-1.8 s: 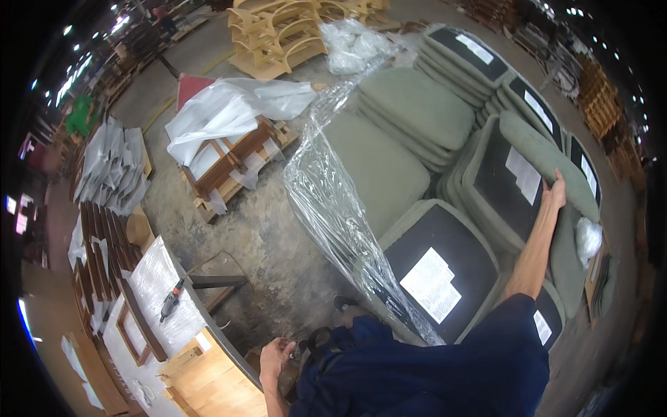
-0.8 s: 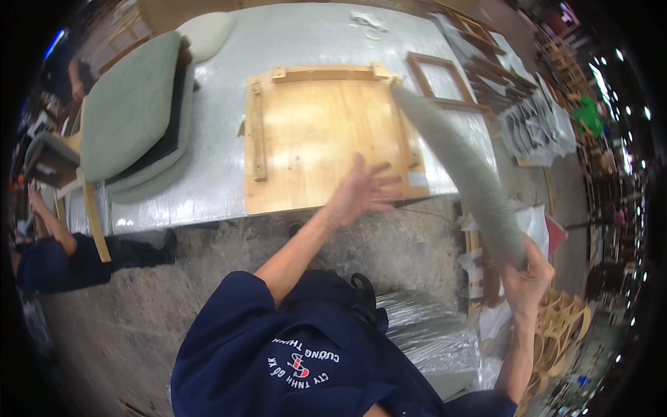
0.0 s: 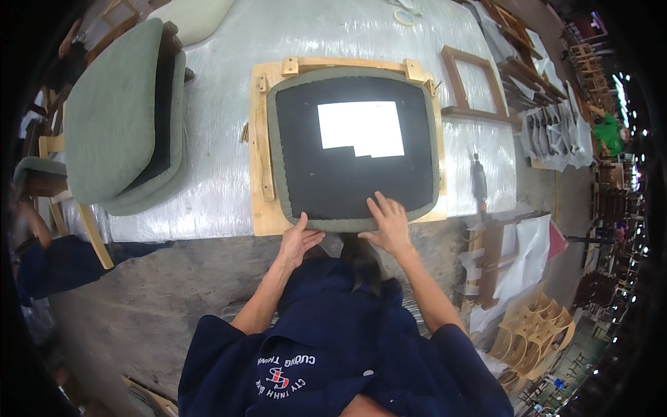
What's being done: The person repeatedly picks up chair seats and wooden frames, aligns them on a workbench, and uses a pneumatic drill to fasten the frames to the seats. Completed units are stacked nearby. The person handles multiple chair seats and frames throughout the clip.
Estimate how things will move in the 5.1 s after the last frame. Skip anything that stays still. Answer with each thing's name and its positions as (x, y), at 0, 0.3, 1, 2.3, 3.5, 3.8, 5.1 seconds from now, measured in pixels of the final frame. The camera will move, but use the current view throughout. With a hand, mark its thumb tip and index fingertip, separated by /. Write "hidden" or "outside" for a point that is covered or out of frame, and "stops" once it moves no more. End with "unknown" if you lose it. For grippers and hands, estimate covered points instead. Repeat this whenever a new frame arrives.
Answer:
brown wooden seat frame: (475, 87) (475, 87) (474, 87) (354, 135) (363, 130) stops
left hand: (304, 212)/(315, 223) (293, 207)/(297, 218) (341, 216)/(335, 222) (340, 190)/(339, 199) (318, 144)/(306, 129) (316, 141)/(307, 128) (296, 205)/(282, 213)
right hand: (369, 227)/(378, 199) (416, 188)/(436, 183) (463, 98)/(458, 112) (421, 104)/(427, 93) (412, 102)/(415, 112) (414, 100)/(416, 116) (436, 179)/(436, 183)

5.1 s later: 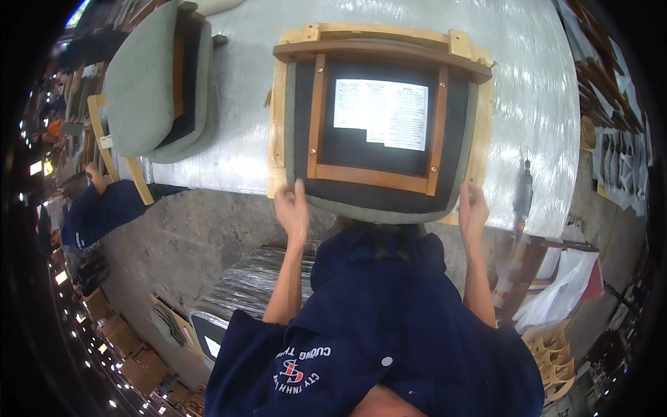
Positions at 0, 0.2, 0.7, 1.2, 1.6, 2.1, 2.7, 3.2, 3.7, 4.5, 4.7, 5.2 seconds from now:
green cushioned chair seat: (378, 133) (378, 135) (383, 129) (378, 125) (381, 120) (379, 123) (379, 127) (357, 121) (348, 122) (345, 121) (341, 123) (307, 120)
brown wooden seat frame: (377, 117) (377, 117) (377, 117) (377, 117) (383, 106) (377, 108) (380, 110) (369, 103) (363, 99) (358, 103) (354, 103) (319, 97)
pneumatic drill with hose: (523, 193) (523, 193) (523, 193) (523, 193) (520, 194) (552, 161) (537, 116) (372, 34) (366, 34) (351, 27) (352, 93) (325, 150)
left hand: (302, 182)/(293, 185) (311, 205)/(328, 217) (321, 187)/(333, 203) (323, 189)/(320, 216) (372, 184)/(375, 157) (358, 175)/(365, 157) (365, 176)/(373, 160) (378, 173)/(379, 163) (376, 171)/(380, 165) (379, 174)/(382, 168) (380, 176)/(383, 170) (367, 160)/(376, 148)
right hand: (464, 184)/(467, 187) (445, 213)/(436, 224) (444, 200)/(435, 211) (474, 209)/(463, 214) (531, 239)/(522, 233) (544, 149)/(565, 150) (508, 90)/(519, 89) (328, 34)/(343, 24) (322, 37)/(335, 28) (306, 35)/(321, 22) (312, 88)/(324, 76) (314, 141)/(321, 129)

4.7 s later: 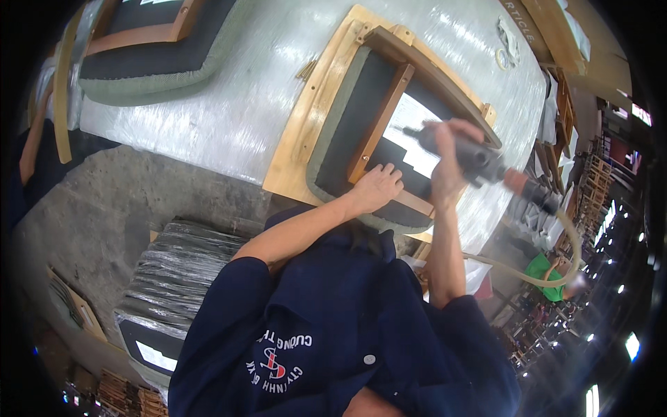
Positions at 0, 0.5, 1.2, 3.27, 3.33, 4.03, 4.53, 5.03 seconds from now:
green cushioned chair seat: (394, 141) (394, 137) (410, 146) (432, 160) (432, 159) (432, 155) (432, 158) (435, 165)
brown wooden seat frame: (415, 130) (416, 123) (429, 137) (441, 152) (441, 152) (441, 148) (441, 151) (445, 156)
pneumatic drill with hose: (471, 158) (425, 189) (411, 190) (516, 175) (516, 175) (517, 173) (528, 163) (465, 210)
left hand: (390, 190)/(392, 186) (404, 183)/(411, 174) (397, 189)/(405, 182) (380, 198)/(400, 185) (380, 198)/(400, 184) (380, 195)/(400, 181) (381, 193)/(401, 181) (391, 196)/(402, 182)
right hand: (439, 127)/(453, 124) (396, 163)/(409, 156) (376, 167)/(389, 155) (505, 149)/(512, 152) (503, 149)/(510, 151) (501, 146)/(508, 147) (512, 138)/(516, 139) (477, 206)/(466, 194)

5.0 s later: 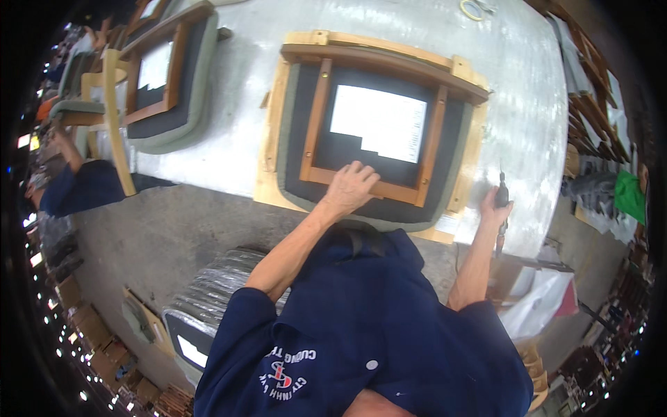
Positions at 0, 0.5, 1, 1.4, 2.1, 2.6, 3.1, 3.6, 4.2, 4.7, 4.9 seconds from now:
green cushioned chair seat: (373, 141) (374, 212) (244, 95) (89, 131) (119, 95) (155, 84) (139, 96) (142, 79) stops
brown wooden seat frame: (375, 125) (376, 152) hidden hidden hidden hidden hidden (219, 9) hidden hidden hidden
green cushioned chair seat: (192, 344) (192, 344) (192, 344) (192, 344) (192, 344) (192, 344) (192, 344) (192, 344) (192, 344) (308, 341) (305, 340)
left hand: (374, 194)/(377, 177) (382, 203)/(364, 168) (192, 141)/(228, 128) (70, 166)/(82, 143) (107, 113)/(118, 109) (123, 99)/(116, 108) (126, 141)/(129, 154) (146, 104)/(131, 104) (203, 68)/(197, 55) (374, 190)/(381, 152) (390, 215)/(404, 183)
right hand: (516, 196)/(502, 185) (477, 185)/(445, 169) (413, 110)/(397, 95) (231, 85)/(247, 75) (159, 114)/(184, 115) (161, 148)/(183, 149) (190, 99)/(216, 97) (162, 137)/(182, 140) (396, 376)/(393, 379) (293, 373)/(276, 375) (290, 376)/(276, 378)

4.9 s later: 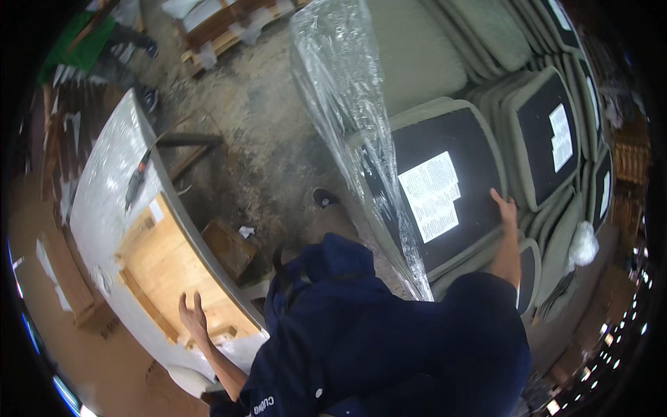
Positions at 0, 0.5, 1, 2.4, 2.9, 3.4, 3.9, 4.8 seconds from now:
green cushioned chair seat: (436, 190) (456, 153) outside (209, 308) (227, 287) (203, 306) stops
brown wooden seat frame: hidden (119, 169) (119, 169) (119, 169) (131, 176) (120, 173) (164, 292) (190, 285)
left hand: (197, 293)/(183, 294) (265, 230)/(253, 217) (302, 293)/(308, 269) (263, 348)/(272, 339) (272, 337)/(287, 329) (172, 291)/(181, 279) (185, 317)/(189, 320) (210, 330)/(212, 329)
right hand: (493, 191)/(510, 198) (557, 162)/(575, 149) outside (170, 267)/(177, 245) (135, 173)/(148, 143) (111, 154)/(116, 147) (148, 280)/(152, 269) (145, 281)/(148, 273)

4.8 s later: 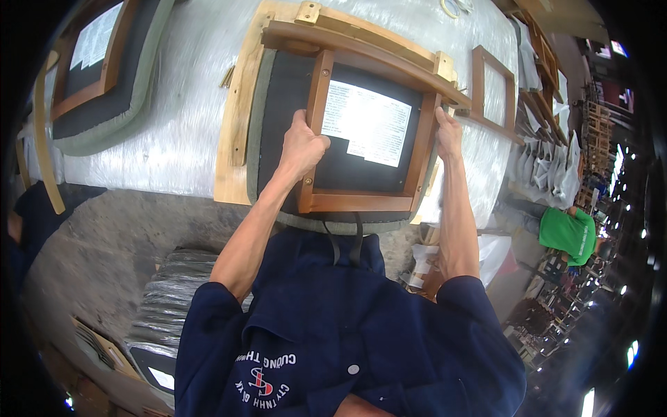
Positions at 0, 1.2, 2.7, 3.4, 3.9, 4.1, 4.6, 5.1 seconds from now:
pneumatic drill with hose: (456, 192) (456, 192) (456, 192) (456, 192) (456, 192) (455, 195) (502, 185) (505, 171)
green cushioned chair seat: (339, 141) (339, 141) (343, 125) (347, 125) (343, 124) (348, 127) stops
brown wooden seat frame: (367, 127) (365, 122) (362, 118) stops
left hand: (322, 140)/(310, 116) (312, 140)/(293, 126) (275, 193)/(288, 198) (289, 195)/(291, 208) (289, 203)/(277, 211) (308, 201)/(296, 203) (348, 194)/(334, 194) (428, 181)/(423, 147)
right hand: (436, 108)/(430, 109) (410, 146)/(429, 131) (332, 182)/(331, 158) (337, 181)/(333, 158) (447, 223)/(432, 224) (452, 227)/(443, 221) (478, 150)/(503, 162) (511, 147)/(506, 146)

